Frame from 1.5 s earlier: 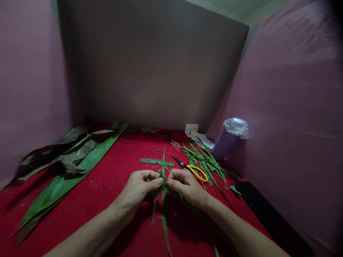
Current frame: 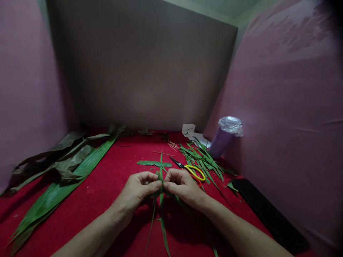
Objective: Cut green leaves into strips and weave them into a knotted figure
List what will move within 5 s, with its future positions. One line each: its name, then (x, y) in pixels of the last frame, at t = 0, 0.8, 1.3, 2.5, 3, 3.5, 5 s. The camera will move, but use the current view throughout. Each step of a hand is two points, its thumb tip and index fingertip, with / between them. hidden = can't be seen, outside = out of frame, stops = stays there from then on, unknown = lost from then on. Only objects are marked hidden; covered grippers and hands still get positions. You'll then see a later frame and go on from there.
woven green leaf figure: (161, 185) (161, 185) (161, 184) (161, 184) (161, 184) (161, 186) (163, 192)
left hand: (165, 184)/(160, 184) (165, 185)/(160, 186) (165, 184)/(161, 181) (166, 185)/(161, 183) (165, 184)/(161, 184) (166, 186)/(163, 188) (165, 192)/(161, 192)

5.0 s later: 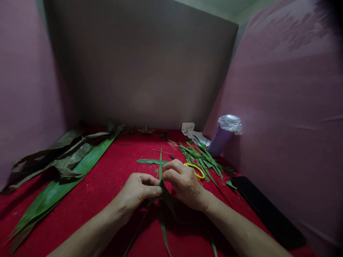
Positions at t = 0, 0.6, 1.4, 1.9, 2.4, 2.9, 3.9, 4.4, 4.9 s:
woven green leaf figure: (163, 190) (165, 191) (164, 191) (164, 191) (157, 179) stops
left hand: (164, 190)/(160, 189) (165, 192)/(164, 191) (165, 192)/(163, 192) (166, 192)/(163, 194) (157, 176)/(155, 178) (157, 175)/(155, 173) (158, 175)/(156, 173) (156, 174)/(156, 173) (158, 179)/(158, 178)
right hand: (168, 178)/(162, 182) (164, 179)/(163, 181) (165, 179)/(164, 182) (167, 181)/(163, 181) (168, 171)/(167, 176) (163, 173)/(167, 178) (168, 179)/(164, 180) (163, 180)/(162, 180) (172, 178)/(166, 182)

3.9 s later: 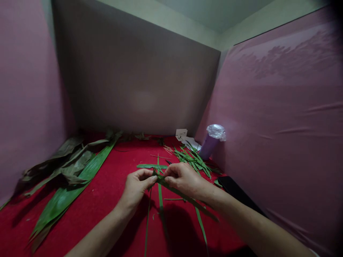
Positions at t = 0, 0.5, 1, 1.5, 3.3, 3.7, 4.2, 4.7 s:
woven green leaf figure: (160, 179) (160, 178) (161, 179) (169, 182) (168, 187) (169, 190) (170, 187) (171, 193)
left hand: (160, 177)/(158, 176) (158, 176)/(158, 176) (161, 180)/(161, 179) (160, 189)/(169, 185) (159, 192)/(171, 194) (158, 198)/(170, 201) (155, 196)/(168, 195) (159, 195)/(169, 188)
right hand: (168, 180)/(165, 181) (164, 181)/(163, 181) (171, 179)/(167, 182) (175, 178)/(179, 171) (179, 190)/(174, 171) (177, 196)/(174, 177) (179, 190)/(175, 171) (181, 192)/(175, 190)

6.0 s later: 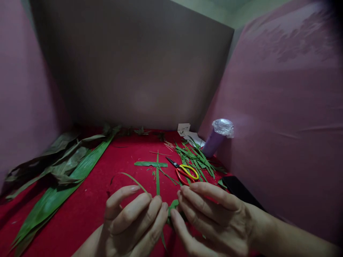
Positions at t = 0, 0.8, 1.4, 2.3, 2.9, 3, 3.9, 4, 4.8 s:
woven green leaf figure: (170, 213) (170, 221) (170, 223) (172, 215) (170, 222) (170, 222) (178, 223) (177, 223) (175, 216)
left hand: (155, 220)/(169, 213) (156, 231)/(171, 220) (153, 225)/(170, 216) (155, 230)/(171, 214) unknown
right hand: (187, 226)/(173, 220) (186, 242)/(174, 232) (187, 227)/(171, 222) (191, 225)/(186, 218) (180, 223)/(170, 217) (182, 225)/(170, 219) (185, 217)/(182, 229) (185, 218)/(182, 229) (194, 235)/(180, 229)

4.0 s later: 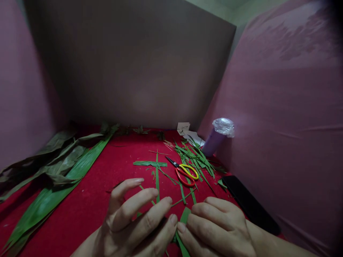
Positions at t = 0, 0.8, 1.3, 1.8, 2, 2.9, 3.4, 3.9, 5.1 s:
woven green leaf figure: (180, 227) (177, 220) (172, 209) (172, 206) (173, 204) (174, 207) (175, 208) (174, 209) (178, 216)
left hand: (166, 232)/(176, 223) (164, 228)/(173, 220) (160, 220)/(169, 207) (163, 223)/(170, 207) (164, 222)/(172, 207) (168, 225)/(174, 211) (169, 224)/(175, 212) (170, 222)/(176, 212) (168, 236)/(177, 223)
right hand: (188, 222)/(184, 233) (198, 241)/(183, 234) (202, 213)/(200, 220) (181, 213)/(185, 214) (182, 210)/(184, 212) (179, 206)/(181, 212) (183, 210)/(180, 210) (191, 224)/(184, 219) (187, 210)/(194, 221)

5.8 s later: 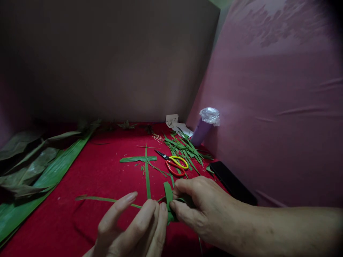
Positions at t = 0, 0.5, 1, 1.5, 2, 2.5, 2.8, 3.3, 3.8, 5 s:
woven green leaf figure: (170, 211) (171, 212) (172, 212) (170, 210) (170, 210) (170, 208) (167, 205) (164, 203) (165, 211) (161, 209)
left hand: (160, 223)/(167, 213) (153, 225)/(168, 215) (155, 229)/(168, 215) (158, 220)/(169, 209) (159, 218)/(168, 210) (156, 220)/(168, 207) (154, 215)/(166, 204) (151, 213)/(165, 201) (153, 216)/(163, 209) (151, 209)/(167, 206)
right hand: (175, 203)/(179, 214) (176, 205)/(182, 216) (182, 207)/(182, 214) (184, 206)/(176, 210) (186, 209)/(182, 223) (188, 216)/(178, 210) (188, 209)/(185, 209) (210, 221)/(209, 221) (185, 207)/(176, 212) (176, 208)/(170, 211)

